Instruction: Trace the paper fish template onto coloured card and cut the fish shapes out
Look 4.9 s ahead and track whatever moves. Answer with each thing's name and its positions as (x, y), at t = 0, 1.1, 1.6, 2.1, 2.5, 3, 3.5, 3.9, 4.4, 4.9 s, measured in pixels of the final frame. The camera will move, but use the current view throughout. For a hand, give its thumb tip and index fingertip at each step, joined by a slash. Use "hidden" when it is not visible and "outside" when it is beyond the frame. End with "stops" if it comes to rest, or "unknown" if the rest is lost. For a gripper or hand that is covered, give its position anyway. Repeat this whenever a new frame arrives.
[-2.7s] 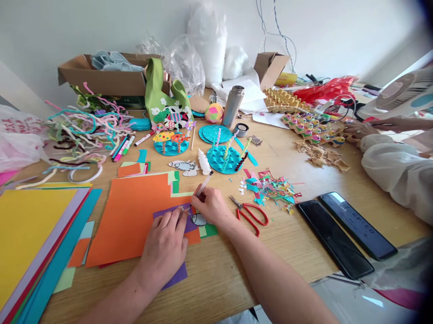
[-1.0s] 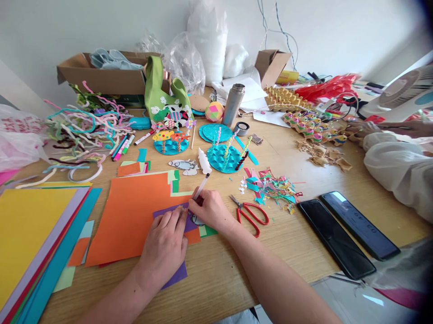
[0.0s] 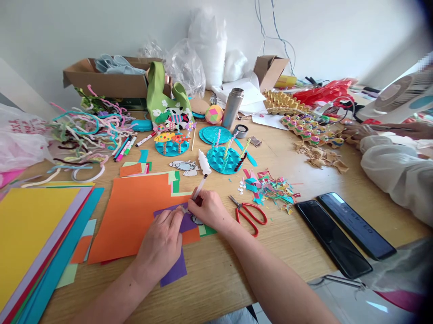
white pen with black end: (198, 191) (204, 191) (221, 232) (211, 231) (214, 189) (207, 195) stops
round white paper fish template: (197, 220) (197, 220) (197, 220) (201, 218) (209, 210) hidden hidden hidden hidden hidden
right hand: (191, 203)/(193, 207) (192, 199)/(190, 202) (211, 222)/(206, 224) (202, 223)/(198, 220) (199, 191)/(193, 193) (195, 200)/(198, 204) stops

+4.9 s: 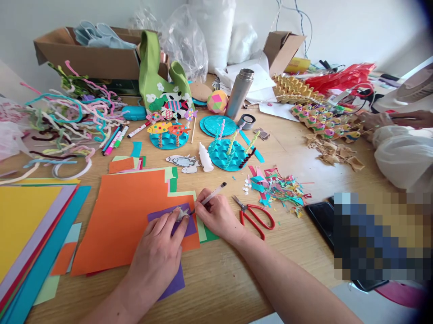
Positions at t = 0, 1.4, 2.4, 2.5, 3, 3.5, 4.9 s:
white pen with black end: (208, 199) (209, 198) (208, 198) (210, 197) (211, 201) (195, 219) (193, 221)
left hand: (173, 236)/(187, 217) (174, 235)/(188, 218) (174, 236)/(188, 218) (174, 236)/(187, 218) (163, 234)/(181, 215) (159, 228)/(175, 216) (159, 230)/(174, 221)
right hand: (196, 205)/(200, 211) (197, 206)/(200, 211) (197, 207)/(201, 210) (198, 206)/(202, 209) (194, 208)/(198, 208) (183, 224)/(182, 226) (183, 224)/(183, 227)

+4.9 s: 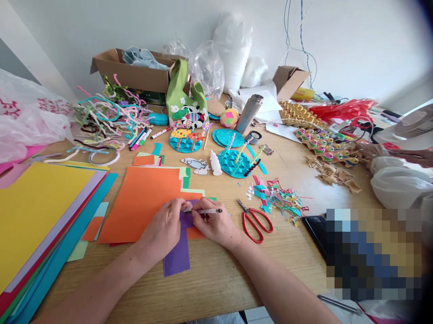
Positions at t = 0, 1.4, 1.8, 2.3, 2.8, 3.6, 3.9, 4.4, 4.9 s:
white pen with black end: (204, 212) (207, 209) (208, 207) (209, 208) (209, 205) (209, 205) (210, 205) (211, 203) (212, 202)
left hand: (173, 216)/(187, 210) (177, 214)/(192, 208) (188, 210)/(190, 211) (187, 209)/(189, 211) (188, 209)/(190, 210) (187, 210)/(190, 210) (187, 210)/(190, 210) (185, 212)/(191, 209) (185, 213)/(193, 212)

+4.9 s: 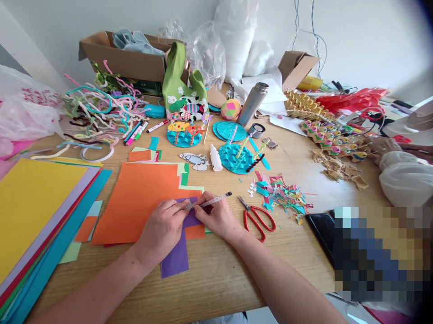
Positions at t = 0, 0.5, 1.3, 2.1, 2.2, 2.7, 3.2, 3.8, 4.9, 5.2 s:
white pen with black end: (211, 201) (212, 200) (212, 200) (213, 197) (213, 197) (215, 196) (215, 197) (217, 195) stops
right hand: (196, 209)/(198, 211) (197, 207)/(198, 210) (197, 206)/(198, 210) (199, 204)/(202, 209) (199, 204)/(202, 209) (199, 204)/(203, 207) (200, 204)/(203, 207) (202, 204)/(205, 207) stops

